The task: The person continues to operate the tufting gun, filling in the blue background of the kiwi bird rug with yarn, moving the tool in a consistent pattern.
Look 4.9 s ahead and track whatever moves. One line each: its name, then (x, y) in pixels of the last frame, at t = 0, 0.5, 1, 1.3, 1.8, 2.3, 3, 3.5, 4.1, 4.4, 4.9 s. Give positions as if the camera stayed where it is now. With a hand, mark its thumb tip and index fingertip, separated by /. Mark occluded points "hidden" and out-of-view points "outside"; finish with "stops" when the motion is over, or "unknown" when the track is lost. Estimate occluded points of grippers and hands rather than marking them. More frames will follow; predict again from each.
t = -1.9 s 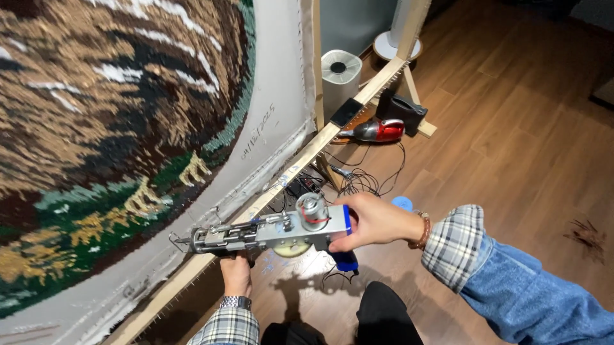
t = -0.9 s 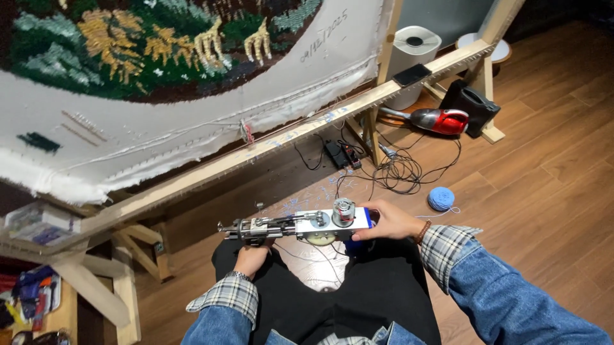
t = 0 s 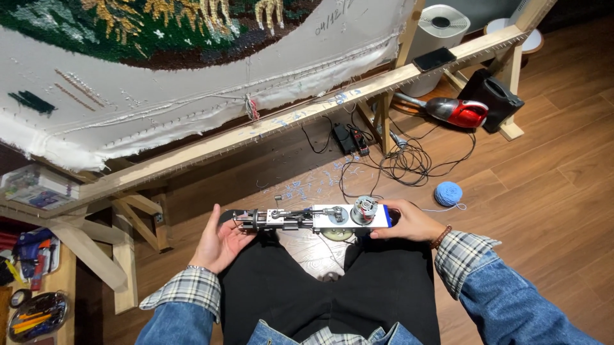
silver and blue tufting gun: (321, 218) (317, 227) (319, 251) stops
light blue yarn strand: hidden (252, 219) (255, 203) (315, 180) (376, 201) (354, 143) (357, 199) (359, 210) (333, 174) (326, 182) (306, 213)
wire threader with red and white tassel: (251, 105) (251, 105) (251, 105) (251, 105) (251, 105) (251, 105) (251, 125) (246, 121) (291, 175) (288, 186) (260, 221)
left hand: (213, 205)/(250, 215) (213, 210)/(255, 222) (238, 177)/(242, 177) (201, 141)/(202, 135) (213, 129)/(219, 129) (355, 120)/(360, 121) (255, 86)/(244, 89) (251, 88)/(252, 88) (339, 187)/(342, 172) (319, 183)/(319, 183) (289, 218)/(291, 212)
right hand: (368, 238)/(369, 220) (368, 242)/(370, 224) (376, 215)/(367, 198) (468, 147)/(467, 136) (608, 80)/(610, 66) (367, 154)/(366, 139) (356, 195)/(350, 203) (358, 206)/(352, 216) (339, 171)/(331, 175) (330, 184)/(326, 188) (306, 212)/(302, 217)

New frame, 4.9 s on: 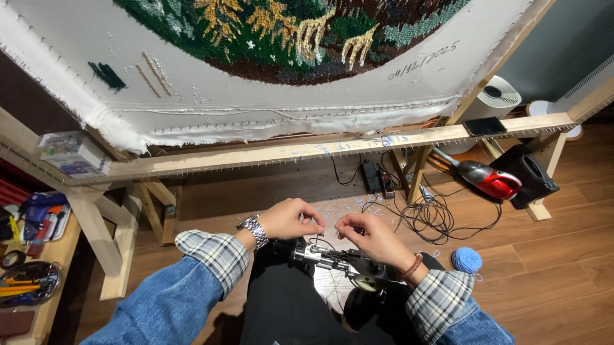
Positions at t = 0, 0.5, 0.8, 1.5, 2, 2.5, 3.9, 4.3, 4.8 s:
light blue yarn strand: (339, 231) (337, 235) (331, 234) (315, 226) (303, 220) (295, 235) (318, 234) (318, 239) (317, 241)
left hand: (320, 231)/(321, 227) (312, 238)/(318, 228) (317, 244)/(320, 230) (274, 219)/(291, 214) (264, 254)/(271, 250) (276, 253)/(277, 242) (311, 240)/(310, 227) (316, 242)/(314, 226) (316, 246)/(315, 235)
right hand: (340, 230)/(334, 233) (340, 235)/(335, 229) (335, 236)/(331, 229) (315, 227)/(313, 226) (309, 220)/(301, 219) (299, 233)/(295, 233) (322, 231)/(319, 228) (323, 241)/(316, 237) (324, 241)/(315, 236)

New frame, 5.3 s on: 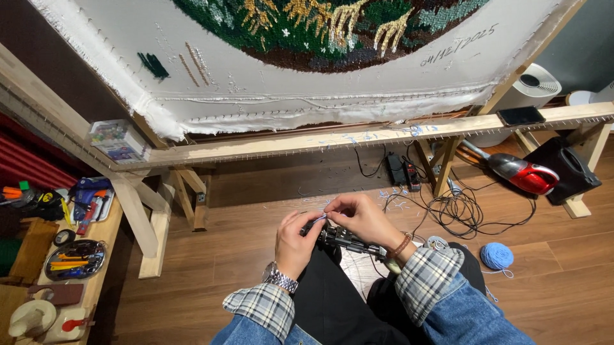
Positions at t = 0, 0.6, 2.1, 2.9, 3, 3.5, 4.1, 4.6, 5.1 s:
silver and blue tufting gun: (382, 252) (382, 252) (382, 252) (382, 252) (382, 252) (382, 252) (382, 252) (382, 252) (327, 255)
light blue yarn strand: (322, 217) (314, 230) hidden (335, 256) stops
wire threader with red and white tassel: hidden hidden (211, 270) (286, 226) (288, 220) (337, 138) (357, 81) (286, 87) (286, 87)
left hand: (323, 222)/(322, 215) (315, 239)/(313, 236) (250, 242)/(250, 233) (300, 220)/(305, 215) (304, 221)/(306, 215) (315, 220)/(314, 213) (315, 277)/(322, 256) (311, 272)/(317, 266) (290, 272)/(290, 245)
right hand: (330, 218)/(323, 213) (317, 227)/(319, 227) (310, 224)/(310, 209) (312, 179)/(313, 185) (312, 175)/(314, 183) (367, 133)/(363, 132) (378, 100)/(378, 97) (367, 131)/(365, 129) unknown

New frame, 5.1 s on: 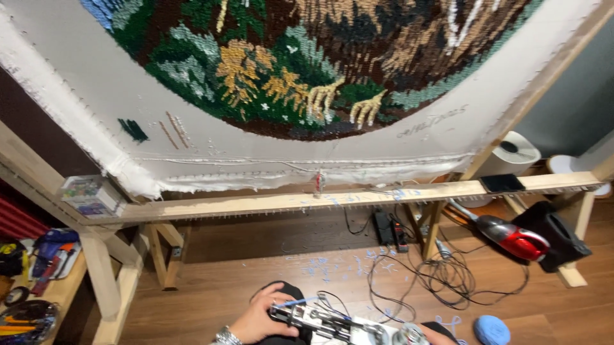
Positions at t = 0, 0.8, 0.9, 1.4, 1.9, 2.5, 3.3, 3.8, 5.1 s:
silver and blue tufting gun: (357, 333) (391, 266) (396, 256) (509, 228) outside outside outside outside outside
light blue yarn strand: (296, 302) (323, 210) (331, 198) (419, 153) outside outside outside outside outside
left hand: (295, 336)/(295, 304) (301, 231)/(307, 224) (303, 221)/(310, 222) (365, 201)/(371, 207) (455, 180)/(447, 181) (506, 169)/(486, 173) (592, 131)/(574, 136) (593, 122)/(573, 128) (534, 125)/(514, 119)

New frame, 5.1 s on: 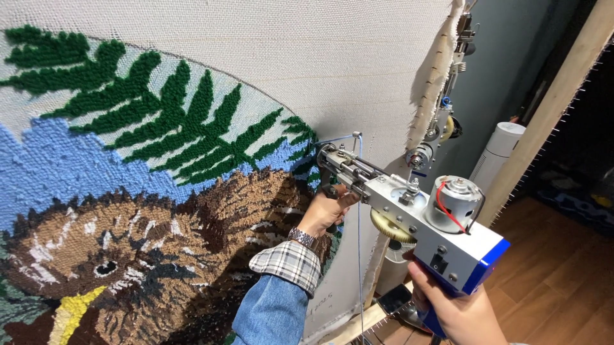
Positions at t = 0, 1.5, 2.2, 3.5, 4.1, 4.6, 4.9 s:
silver and blue tufting gun: (398, 206) (379, 198) (412, 198) (414, 203) (403, 197) (394, 192) (390, 189)
light blue yarn strand: (342, 138) (344, 142) (343, 138) (341, 143) (335, 142) (332, 139) (329, 138)
left hand: (355, 198)/(348, 190) (347, 192)/(343, 193) (365, 203)/(368, 201) (337, 204)/(349, 190) (360, 201)/(357, 202) (358, 200)/(356, 199) (358, 199)/(355, 197)
right hand: (413, 271)/(417, 255) (396, 266)/(401, 274) (429, 256)/(430, 254) (434, 259)/(425, 253) (421, 254)/(426, 254) (412, 248)/(416, 247) (408, 248)/(410, 248)

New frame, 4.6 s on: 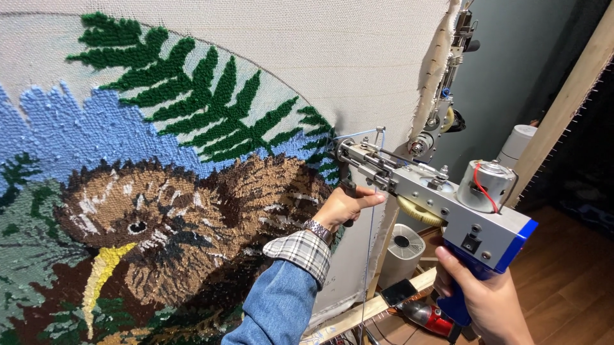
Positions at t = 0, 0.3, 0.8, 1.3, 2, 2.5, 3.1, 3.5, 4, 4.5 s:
silver and blue tufting gun: (422, 192) (418, 189) (403, 192) (410, 197) (443, 203) (444, 208) (456, 208) (453, 206) (439, 205) (407, 184)
light blue yarn strand: (361, 133) (357, 133) (358, 129) (367, 131) (377, 131) (375, 133) (393, 138) (390, 137) (371, 137) (334, 123)
left hand: (383, 197)/(380, 197) (382, 196)/(379, 195) (373, 191)/(368, 190) (376, 192)/(372, 192) (395, 200)/(394, 197) (391, 203)/(393, 199) (322, 138)/(317, 130) (313, 133)/(313, 131) (342, 182)/(342, 175) (359, 187)/(359, 184)
right hand: (438, 250)/(442, 251) (433, 250)/(435, 251) (414, 253)/(419, 252) (423, 260)/(429, 249) (453, 268)/(460, 278) (458, 265)/(461, 272) (468, 267)/(475, 270) (467, 266)/(471, 263) (453, 264)/(459, 253) (426, 245)/(428, 238)

